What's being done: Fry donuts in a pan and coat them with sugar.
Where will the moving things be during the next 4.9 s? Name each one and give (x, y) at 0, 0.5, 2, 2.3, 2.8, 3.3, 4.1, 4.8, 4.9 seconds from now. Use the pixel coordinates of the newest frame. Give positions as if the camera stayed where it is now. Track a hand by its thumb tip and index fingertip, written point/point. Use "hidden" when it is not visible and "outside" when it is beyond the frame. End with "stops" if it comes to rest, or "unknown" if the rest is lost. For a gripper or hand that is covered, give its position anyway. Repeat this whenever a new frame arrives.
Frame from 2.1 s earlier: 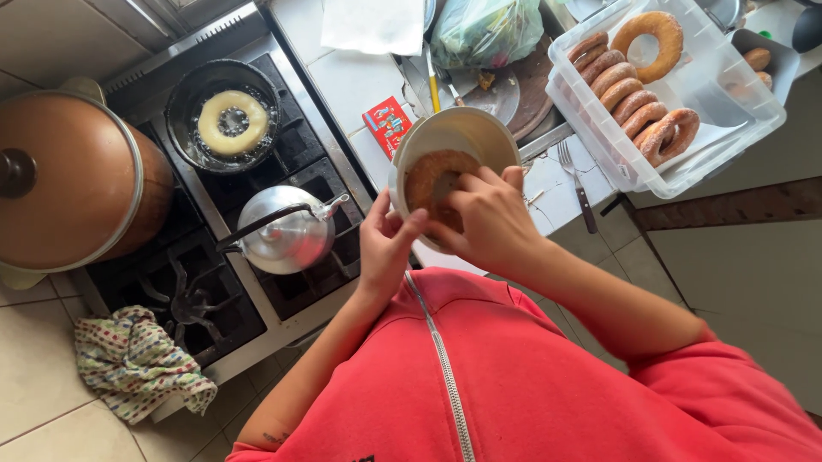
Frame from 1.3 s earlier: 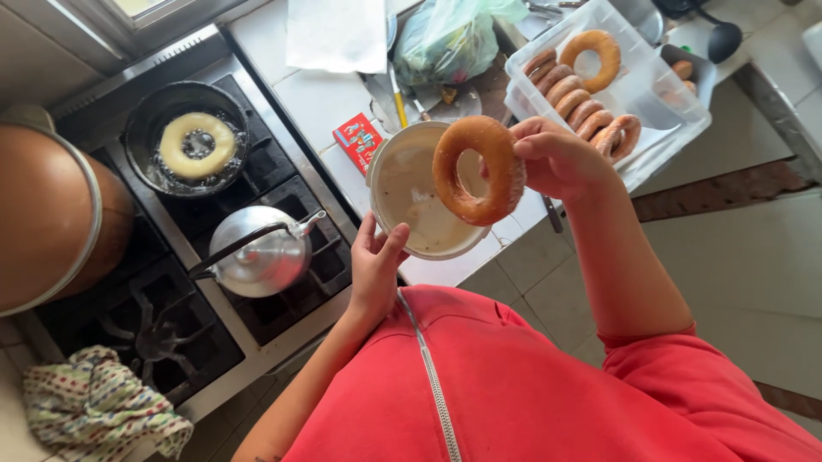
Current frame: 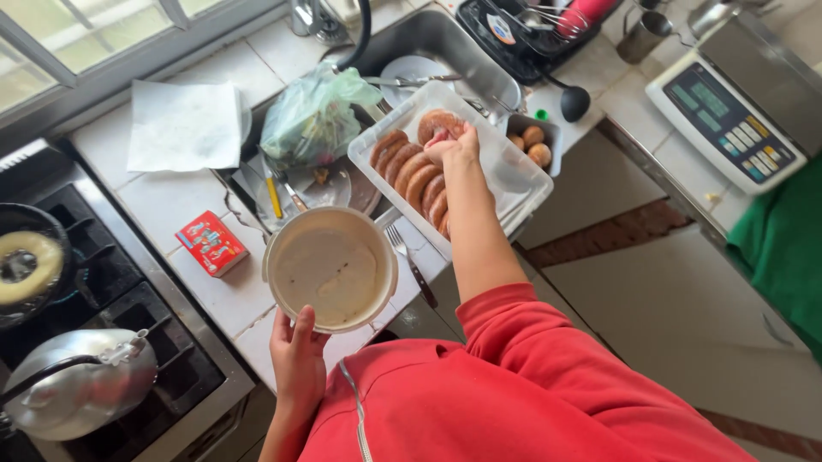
sugar-coated donut: (441, 130) (467, 143) stops
white sugar bowl: (330, 269) (314, 301) (324, 337) stops
left hand: (304, 310)/(304, 290) (282, 330)/(296, 321) (351, 230)/(294, 221) (343, 226)/(281, 206) (335, 256)/(297, 246) (330, 360)/(230, 333) outside outside outside
right hand: (464, 124)/(462, 125) (348, 215)/(340, 201) (401, 238)/(339, 205) (376, 243)/(315, 196) (318, 279)/(260, 247) (338, 364)/(267, 317) (313, 427)/outside outside outside

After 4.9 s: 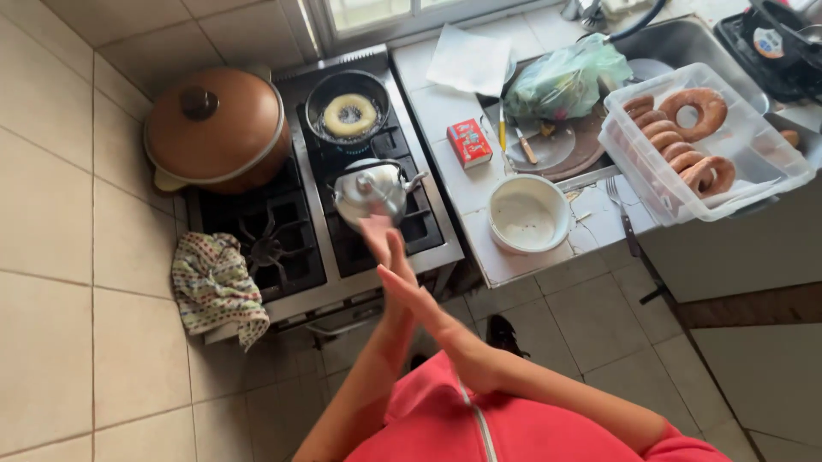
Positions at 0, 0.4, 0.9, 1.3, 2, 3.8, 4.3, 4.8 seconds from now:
dotted kitchen towel: (217, 287) (217, 287) (217, 287) (217, 287) (217, 287) (312, 317) (340, 305) (280, 311)
left hand: (406, 245)/(384, 213) (448, 312)/(432, 240) (470, 372)/(459, 276) (373, 322)/(362, 239) (306, 377)/(233, 240) unknown
right hand: (458, 312)/(403, 263) (453, 298)/(427, 256) (444, 273)/(402, 237) (407, 322)/(387, 246) (421, 383)/(341, 324) (329, 350)/(321, 330) (362, 336)/(356, 330) (350, 333)/(348, 328)

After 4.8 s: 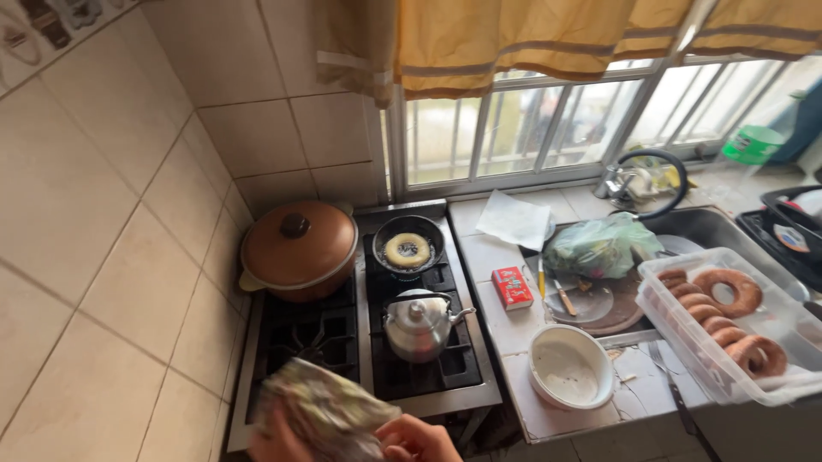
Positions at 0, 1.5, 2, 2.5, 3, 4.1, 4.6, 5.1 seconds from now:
dotted kitchen towel: (324, 411) (252, 357) stops
black-handled fork: (674, 389) (674, 389) (674, 389) (674, 389) (674, 389) (653, 399) (531, 235) (420, 229)
left hand: (260, 390)/(267, 386) (476, 422)/(461, 359) outside/(502, 384) outside/(488, 409) (467, 458)/outside (391, 369)/(398, 366) (356, 329)/(364, 328) (338, 332)/(348, 331)
right hand: (387, 449)/(385, 443) (458, 419)/(435, 388) (455, 425)/(438, 398) outside/(469, 405) outside/(433, 439) (656, 414)/(664, 416) (557, 234)/(552, 242) (426, 221)/(430, 230)

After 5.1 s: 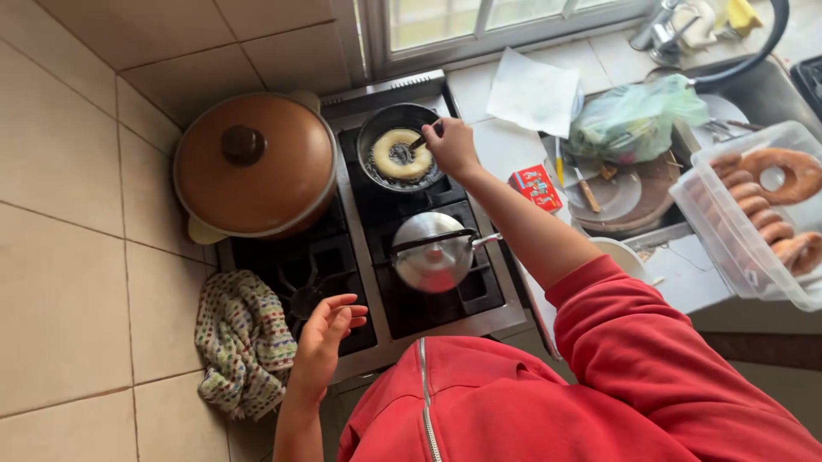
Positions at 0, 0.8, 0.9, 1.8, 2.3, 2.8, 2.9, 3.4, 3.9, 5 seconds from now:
black-handled fork: (420, 140) (442, 135) (445, 136) (460, 139) (485, 145) (661, 215) (674, 253) (660, 281) hidden (672, 281)
left hand: (346, 311)/(355, 299) (362, 299)/(369, 288) (361, 295)/(372, 288) (322, 292)/(360, 289) (323, 296)/(358, 293) (315, 289)/(351, 289) (319, 287)/(354, 288) (325, 282)/(361, 283) (325, 283)/(356, 281) (491, 391)/(466, 369)
right hand: (424, 125)/(430, 136) (472, 122)/(469, 130) (473, 118)/(472, 127) (464, 137)/(468, 133) (507, 148)/(506, 145) (699, 241)/(690, 244) (704, 270)/(695, 272) (680, 294)/(691, 313) (664, 234)/(663, 242) (447, 362)/(435, 339)

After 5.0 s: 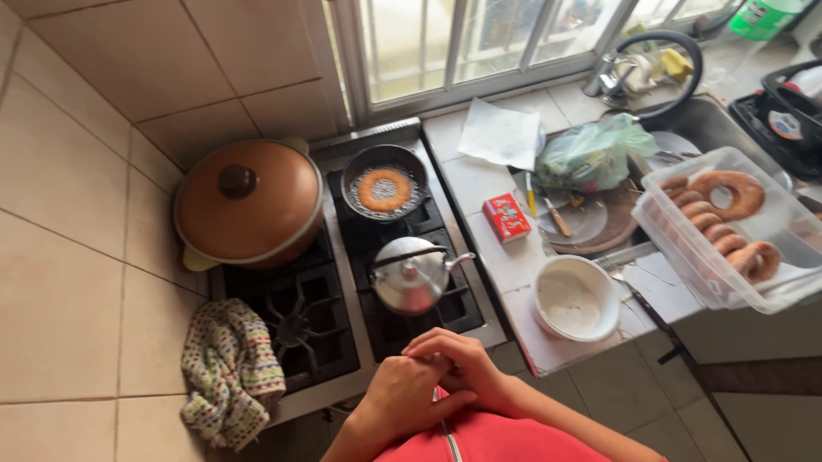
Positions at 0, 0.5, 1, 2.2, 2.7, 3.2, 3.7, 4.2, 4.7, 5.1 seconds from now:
left hand: (471, 398)/(448, 382) outside/(547, 453) outside (495, 455)/(460, 448) (474, 451)/(468, 449) (508, 443)/(499, 437) (639, 392)/(621, 392) (718, 366)/(699, 374) (740, 356)/(716, 368) (739, 354)/(727, 364)
right hand: (429, 375)/(416, 352) (541, 429)/(532, 397) outside (454, 420)/(428, 397) (454, 433)/(437, 396) (514, 418)/(503, 382) (655, 367)/(642, 336) (733, 346)/(716, 317) (779, 335)/(786, 288) (775, 337)/(763, 299)

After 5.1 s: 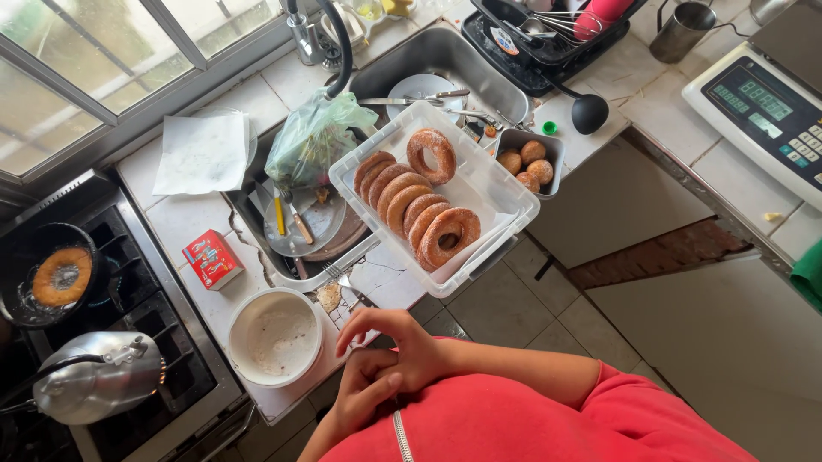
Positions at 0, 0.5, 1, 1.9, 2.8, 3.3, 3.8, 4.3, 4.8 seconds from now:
left hand: (394, 379)/(402, 382) (361, 394)/(370, 393) (269, 436)/(287, 425) outside outside outside outside outside outside
right hand: (371, 381)/(350, 343) (324, 396)/(300, 390) outside outside outside outside outside outside outside

